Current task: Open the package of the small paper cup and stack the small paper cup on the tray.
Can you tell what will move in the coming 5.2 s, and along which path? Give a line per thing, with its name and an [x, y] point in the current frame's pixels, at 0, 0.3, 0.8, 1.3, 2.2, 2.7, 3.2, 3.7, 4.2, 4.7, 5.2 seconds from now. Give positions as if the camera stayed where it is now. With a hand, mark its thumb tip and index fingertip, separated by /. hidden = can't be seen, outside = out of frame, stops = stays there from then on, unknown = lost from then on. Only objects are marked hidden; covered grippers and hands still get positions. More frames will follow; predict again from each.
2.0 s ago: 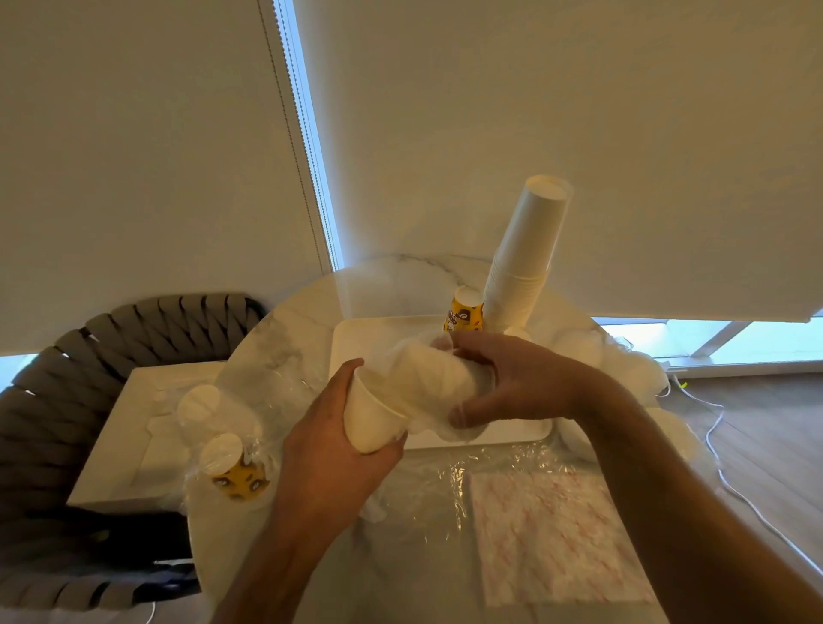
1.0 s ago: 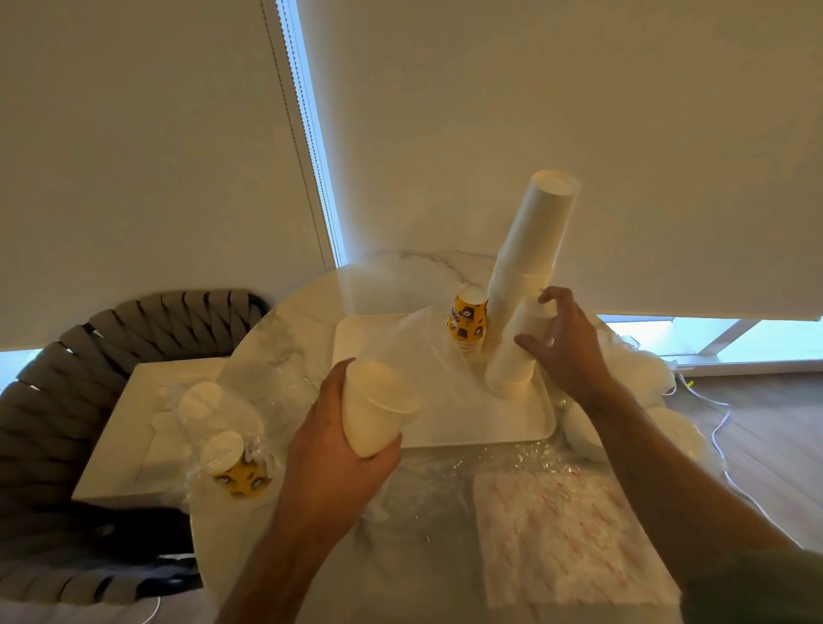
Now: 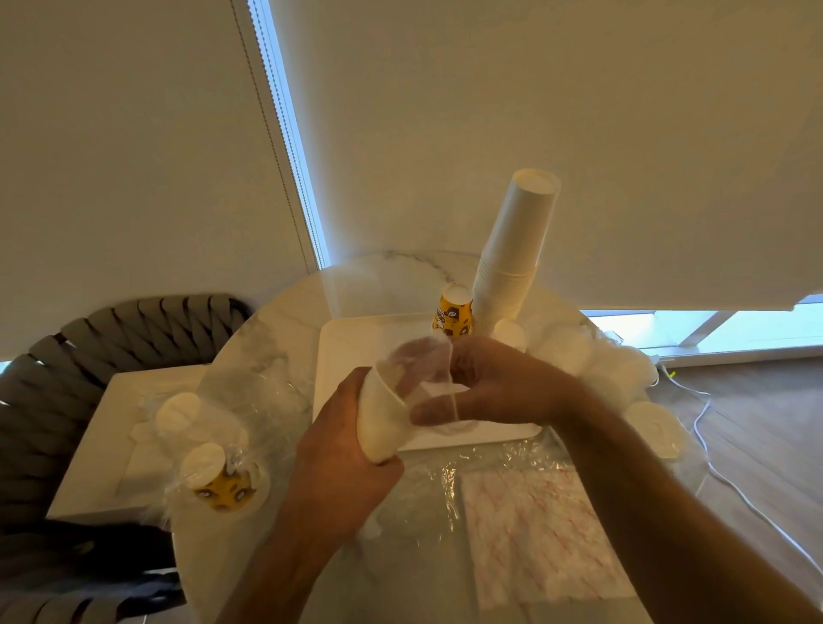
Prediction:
white paper cup: [383, 412] [387, 413] [429, 400] [509, 336] [500, 354] [505, 349] stops
clear plastic sleeve: [409, 390] [410, 391] [401, 411] [405, 409] [403, 393] [400, 362] [411, 333] [474, 399] [495, 390] [480, 392] [430, 399]
left hand: [401, 458]/[386, 377] [402, 459]/[384, 376] [382, 422]/[380, 377] [384, 429]/[376, 378] [366, 396]/[361, 353] [354, 374]/[347, 330] [336, 376]/[323, 335] [385, 354]/[412, 377] [417, 381]/[420, 371] [389, 348]/[410, 364] [346, 358]/[357, 351]
right hand: [416, 407]/[398, 384] [411, 411]/[400, 387] [451, 455]/[435, 372] [503, 347]/[506, 297] [491, 360]/[514, 331] [450, 407]/[430, 395] [478, 361]/[465, 347] [548, 348]/[558, 333] [583, 381]/[565, 320] [571, 390]/[556, 334] [525, 407]/[515, 351]

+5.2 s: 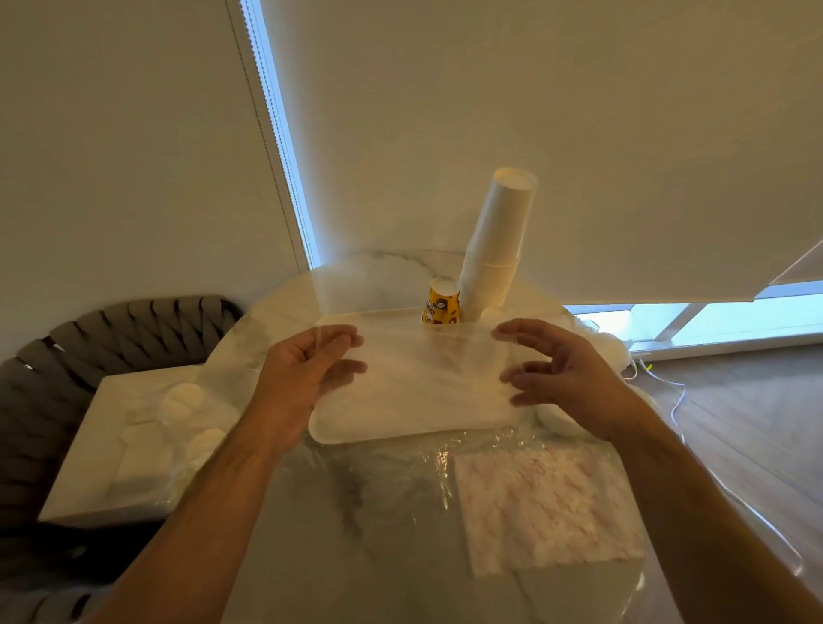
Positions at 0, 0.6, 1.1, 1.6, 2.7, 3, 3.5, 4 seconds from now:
clear plastic sleeve: [424, 376] [376, 379] [373, 388] [437, 376] [550, 398] [558, 421] [570, 462] [569, 506]
left hand: [345, 340]/[355, 334] [312, 370]/[314, 329] [300, 394]/[314, 334] [350, 421]/[361, 313] [441, 449]/[429, 318] [457, 470]/[465, 352] [463, 524]/[467, 386] [499, 574]/[487, 447]
right hand: [511, 381]/[501, 330] [479, 428]/[479, 310] [495, 453]/[491, 323] [539, 433]/[532, 338] [618, 451]/[624, 328] [616, 441]/[607, 368] [630, 520]/[611, 400] [622, 533]/[605, 447]

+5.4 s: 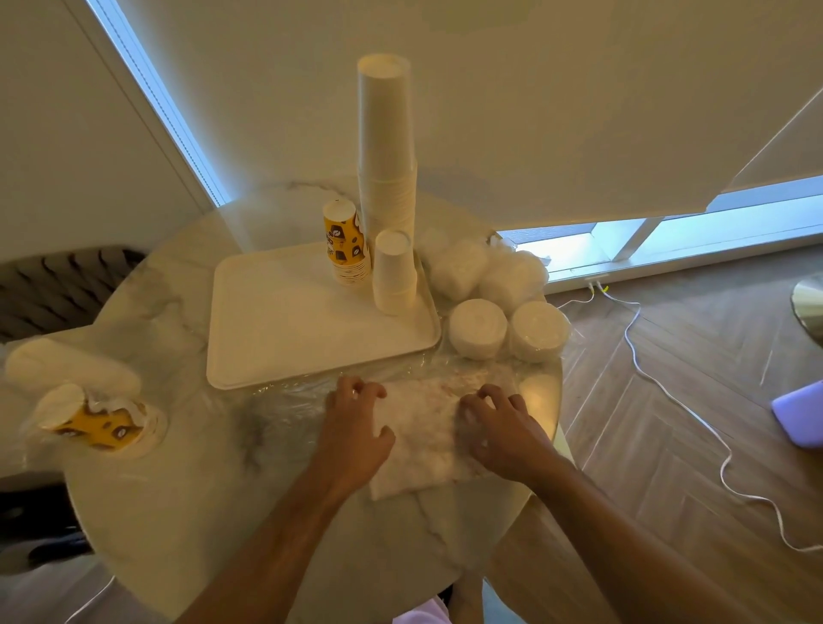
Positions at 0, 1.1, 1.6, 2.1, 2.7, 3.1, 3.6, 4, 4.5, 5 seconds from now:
clear plastic sleeve: [431, 427] [450, 430] [429, 430] [374, 430] stops
stack of yellow printed paper cups: [98, 423] [98, 423] [98, 423] [85, 423] [69, 422] [57, 421] [133, 402] [154, 372] [141, 353] [165, 352]
clear plastic sleeve: [94, 416] [94, 416] [94, 416] [75, 416] [49, 417] [31, 418] [114, 397] [143, 366] [174, 323] [197, 332]
left hand: [389, 430]/[385, 391] [379, 495]/[415, 406] [390, 445]/[390, 383] [106, 399]/[92, 369] [93, 422]/[69, 393] [52, 418]/[8, 394] [109, 451]/[80, 393] [172, 425]/[135, 307] [181, 392]/[92, 290] [194, 394]/[105, 294]
right hand: [458, 437]/[463, 397] [503, 463]/[479, 389] [472, 403]/[444, 369] [221, 380]/[209, 368] [69, 399]/[86, 401] [130, 385]/[150, 396] [103, 398]/[143, 383] [124, 398]/[137, 384] [230, 279]/[197, 273] [231, 318]/[223, 310]

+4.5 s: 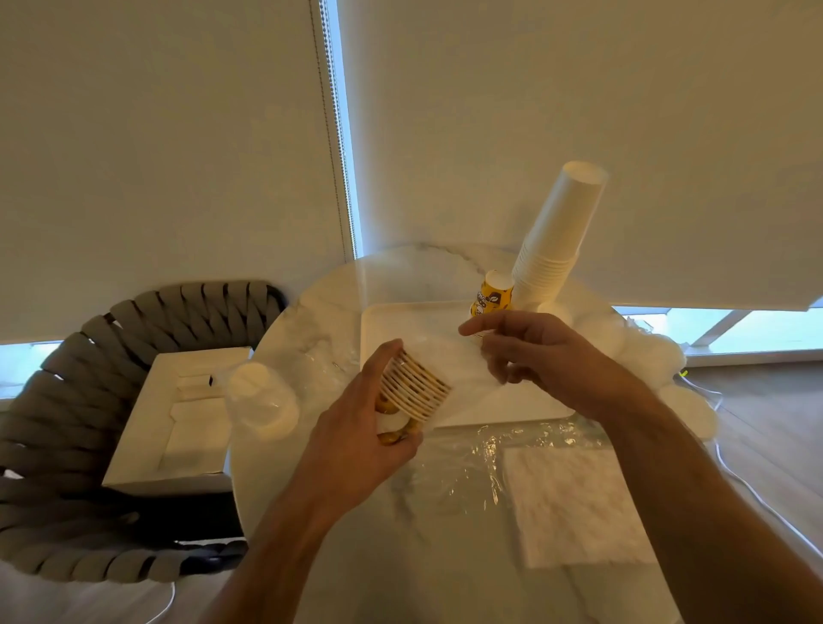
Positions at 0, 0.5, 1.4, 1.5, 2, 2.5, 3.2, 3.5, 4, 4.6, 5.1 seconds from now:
stack of yellow printed paper cups: [408, 395] [427, 397] [435, 398] [432, 397] [431, 400] [418, 399] [408, 380] [400, 371] [392, 376] [393, 378] [407, 379]
clear plastic sleeve: [440, 373] [451, 383] [469, 375] [467, 372] [468, 379] [454, 378] [436, 365] [426, 344] [416, 345] [418, 344] [423, 352]
yellow printed paper cup: hidden hidden hidden hidden hidden [481, 354] [488, 350] [495, 319] [499, 265] [492, 291] [505, 269]
left hand: [428, 434]/[400, 340] [438, 437]/[411, 344] [437, 442]/[427, 349] [437, 441]/[425, 350] [437, 449]/[431, 357] [429, 435]/[416, 348] [434, 416]/[409, 353] [426, 409]/[400, 342] [417, 412]/[390, 345] [419, 417]/[385, 338] [427, 417]/[403, 347]
right hand: [484, 340]/[461, 333] [470, 373]/[465, 365] [495, 401]/[464, 342] [515, 407]/[471, 330] [469, 411]/[446, 367] [479, 388]/[472, 342] [481, 412]/[460, 320] [472, 356]/[482, 288] [503, 282]/[497, 239] [512, 301]/[492, 259] [450, 346]/[431, 345]

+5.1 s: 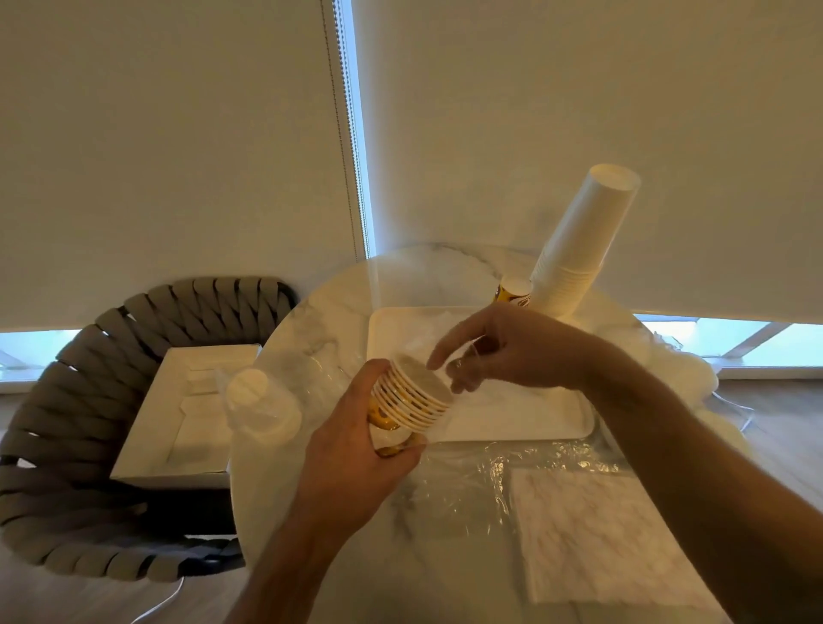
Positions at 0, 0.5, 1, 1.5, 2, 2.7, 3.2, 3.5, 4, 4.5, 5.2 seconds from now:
stack of yellow printed paper cups: [405, 403] [404, 415] [395, 415] [390, 413] [377, 404] [375, 411] [377, 411] [388, 412] [395, 417] [396, 423] [395, 427]
clear plastic sleeve: [424, 373] [432, 390] [426, 392] [418, 390] [411, 365] [414, 372] [416, 373] [419, 383] [428, 395] [441, 388] [441, 401]
yellow printed paper cup: hidden hidden [443, 377] [468, 388] [512, 307] [513, 268] [501, 308] [518, 302] stops
left hand: [426, 444]/[400, 371] [434, 450]/[405, 372] [423, 450]/[397, 381] [422, 446]/[390, 376] [404, 435]/[363, 361] [405, 447]/[362, 372] [407, 446]/[365, 365] [418, 450]/[378, 372] [425, 457]/[385, 374] [425, 463]/[388, 381] [423, 469]/[389, 380]
right hand: [454, 368]/[433, 366] [420, 409]/[401, 387] [463, 385]/[457, 343] [465, 412]/[448, 329] [499, 329]/[505, 270] [499, 284]/[531, 255] [516, 292]/[514, 277] [464, 351]/[442, 353] [434, 422]/[409, 399] [441, 420]/[409, 360] [419, 435]/[396, 392]

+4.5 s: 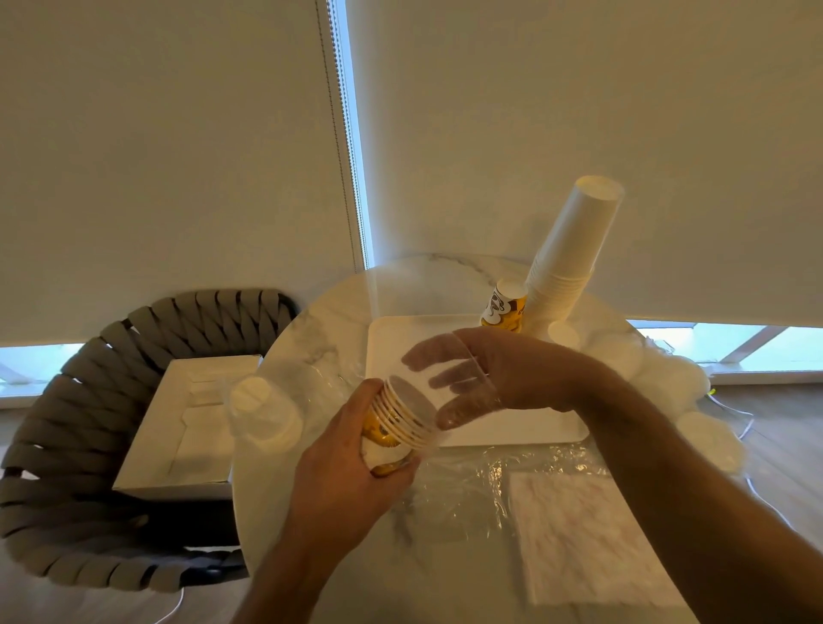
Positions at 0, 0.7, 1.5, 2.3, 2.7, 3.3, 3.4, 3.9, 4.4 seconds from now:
stack of yellow printed paper cups: [395, 425] [394, 428] [378, 423] [375, 416] [377, 420] [381, 422] [383, 422] [400, 429] [406, 429]
clear plastic sleeve: [437, 390] [438, 403] [416, 398] [404, 372] [411, 380] [414, 378] [417, 378] [429, 404] [438, 403]
yellow printed paper cup: hidden hidden [449, 384] [512, 258] [503, 279] [506, 300] stops
left hand: [423, 463]/[386, 384] [421, 469]/[387, 383] [415, 451]/[387, 390] [411, 450]/[374, 386] [411, 454]/[381, 391] [414, 456]/[373, 378] [418, 457]/[376, 375] [433, 465]/[398, 382] [437, 467]/[406, 383]
right hand: [437, 419]/[406, 363] [416, 434]/[394, 395] [459, 401]/[450, 346] [511, 273]/[527, 229] [505, 275]/[524, 247] [510, 298]/[488, 296] [483, 325]/[464, 325] [433, 437]/[401, 398] [426, 429]/[408, 403]

